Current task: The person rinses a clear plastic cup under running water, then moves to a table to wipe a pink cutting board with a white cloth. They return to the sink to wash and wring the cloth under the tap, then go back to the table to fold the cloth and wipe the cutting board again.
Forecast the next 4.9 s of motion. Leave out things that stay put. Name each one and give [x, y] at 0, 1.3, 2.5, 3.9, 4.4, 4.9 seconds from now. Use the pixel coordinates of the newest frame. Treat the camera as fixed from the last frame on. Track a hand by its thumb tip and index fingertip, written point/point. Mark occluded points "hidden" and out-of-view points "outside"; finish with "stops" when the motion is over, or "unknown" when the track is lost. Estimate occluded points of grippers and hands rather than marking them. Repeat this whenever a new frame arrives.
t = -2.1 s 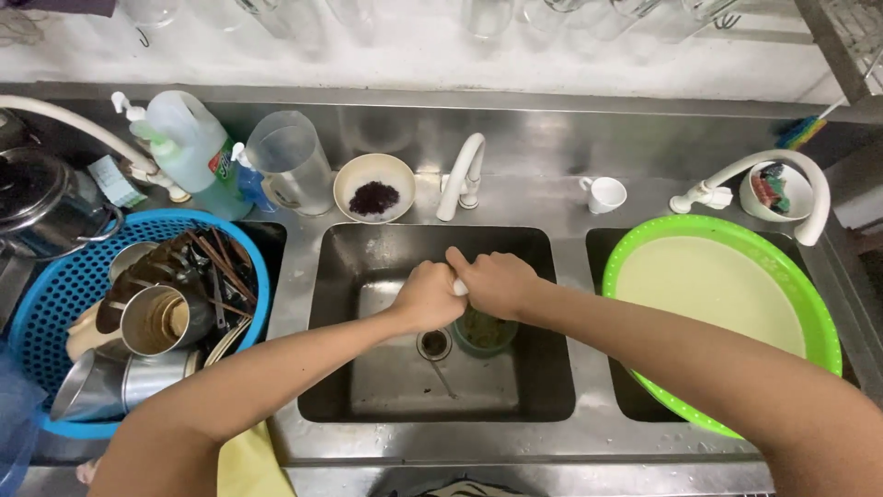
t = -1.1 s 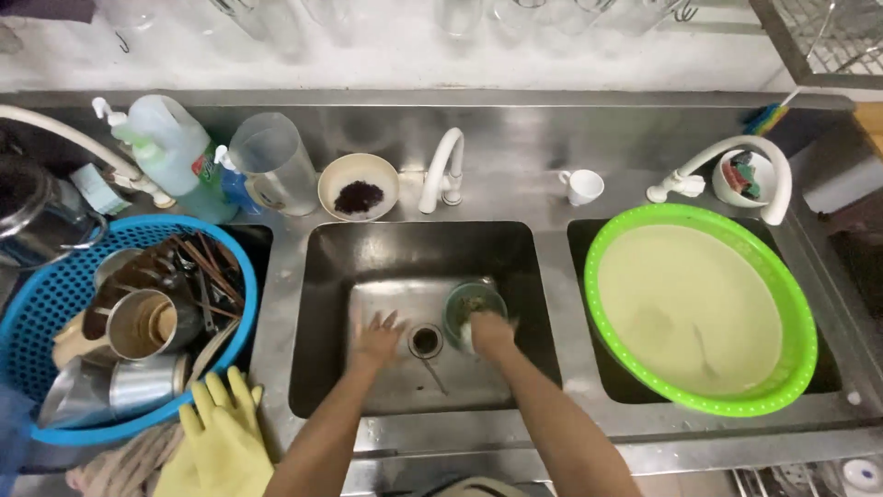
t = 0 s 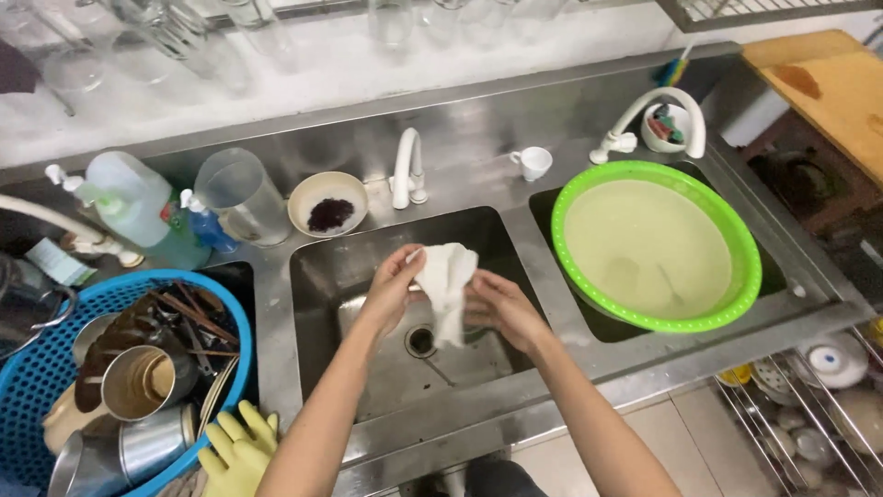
white cloth: [446, 283] [615, 283] outside outside outside outside
left hand: [428, 257]/[430, 252] [643, 336]/[617, 304] outside outside outside outside
right hand: [475, 280]/[461, 275] [658, 270]/[661, 277] outside outside outside outside

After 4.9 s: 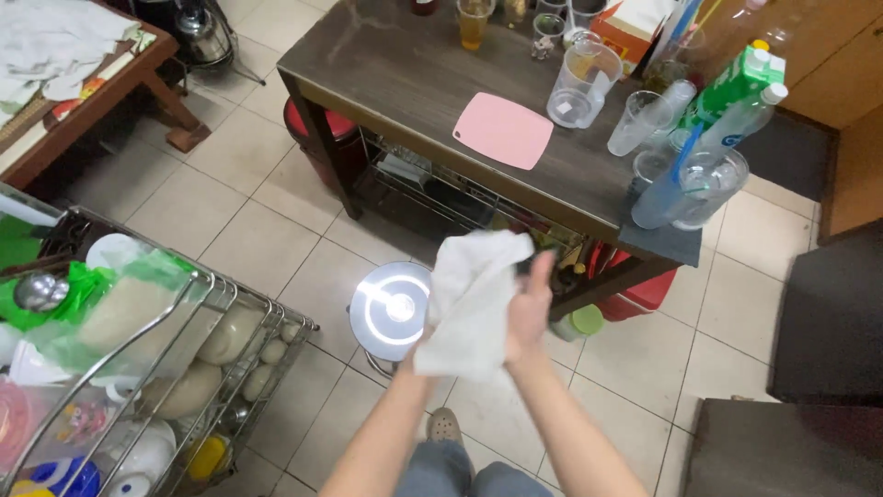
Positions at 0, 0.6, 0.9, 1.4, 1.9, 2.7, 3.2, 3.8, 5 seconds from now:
white cloth: [472, 301] [502, 267] [511, 202] [512, 119] [497, 90] [519, 82] [521, 72] [521, 132] [527, 137]
left hand: [454, 255]/[444, 245] [475, 234]/[490, 256] [519, 191]/[508, 185] [485, 91]/[470, 96] [452, 44]/[441, 41] [462, 52]/[459, 33] [456, 40]/[457, 33] [474, 81]/[471, 72] [469, 119]/[459, 127]
right hand: [558, 261]/[505, 236] [516, 238]/[508, 237] [549, 184]/[515, 180] [552, 106]/[542, 113] [561, 62]/[556, 94] [578, 91]/[586, 103] [590, 85]/[593, 80] [596, 127]/[595, 127] [573, 167]/[577, 176]

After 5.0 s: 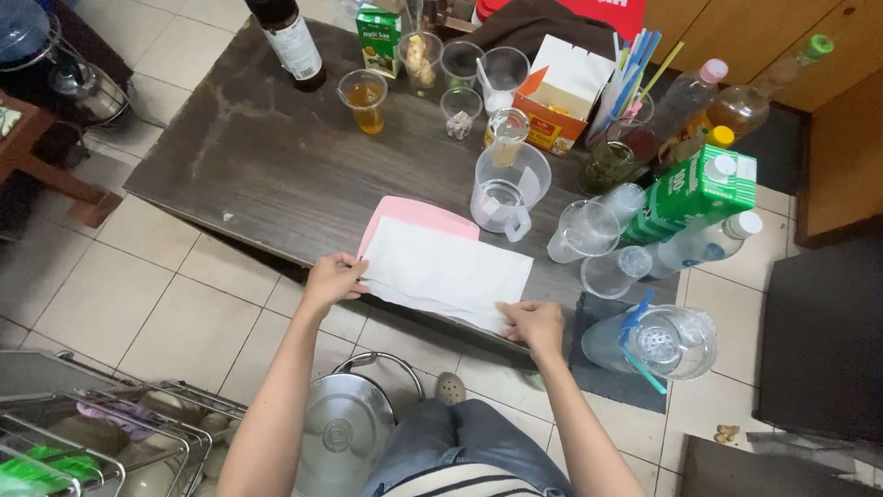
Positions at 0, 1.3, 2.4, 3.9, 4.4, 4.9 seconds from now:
white cloth: [444, 273] [445, 280] [445, 273] [483, 292] [492, 294] [491, 295]
left hand: [368, 264]/[361, 266] [369, 287]/[361, 287] [392, 231]/[386, 224] [487, 253]/[486, 250] [508, 266]/[513, 260] [514, 266]/[515, 260]
right hand: [504, 310]/[512, 312] [508, 331]/[515, 331] [455, 292]/[456, 281] [492, 319]/[509, 320] [491, 321]/[503, 323] [501, 321]/[506, 322]

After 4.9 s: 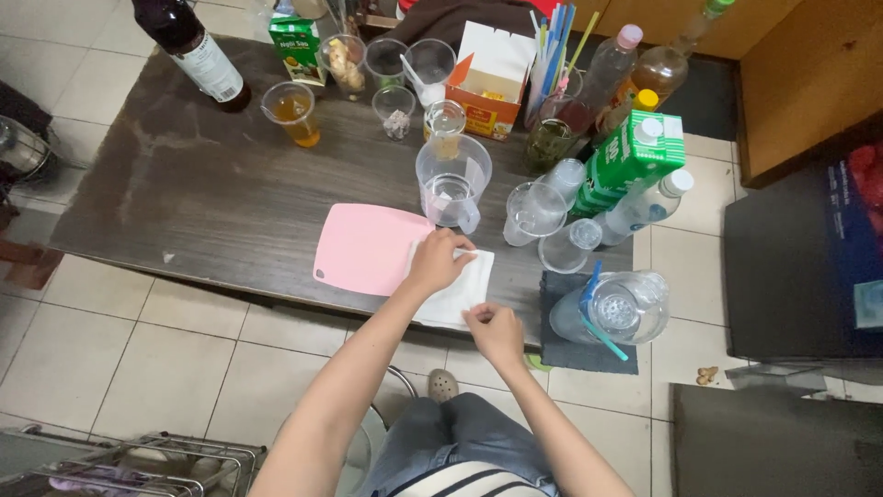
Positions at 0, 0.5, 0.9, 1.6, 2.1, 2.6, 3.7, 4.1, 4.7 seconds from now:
white cloth: [454, 290] [455, 289] [453, 290] [445, 285] [475, 294] stops
left hand: [472, 257]/[472, 251] [472, 255]/[474, 250] [473, 254]/[478, 249] [401, 303]/[401, 276] [462, 297]/[457, 263] [453, 250]/[456, 251] [445, 262]/[445, 268] [433, 271]/[435, 267] [459, 264]/[462, 269]
right hand: [466, 314]/[472, 314] [473, 323]/[483, 319] [477, 323]/[491, 311] [428, 288]/[432, 257] [455, 299]/[472, 264] [438, 296]/[460, 262] stops

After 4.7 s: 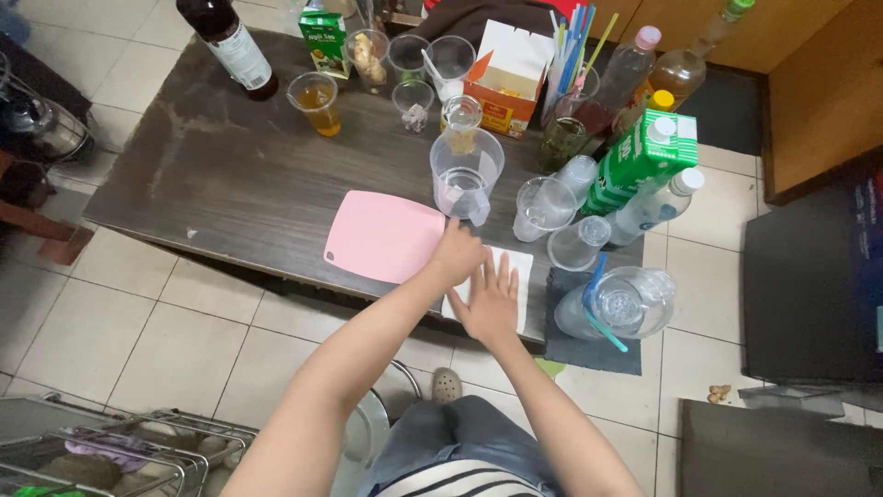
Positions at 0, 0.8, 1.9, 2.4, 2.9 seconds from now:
clear plastic measuring jug: [465, 174] [465, 174] [464, 171] [421, 166] outside
left hand: [467, 256]/[470, 262] [455, 259]/[456, 252] [335, 331]/[333, 334] [267, 420]/[265, 442] outside
right hand: [443, 285]/[472, 255] [445, 288]/[469, 256] [469, 186]/[483, 200] [432, 186]/[441, 209] outside

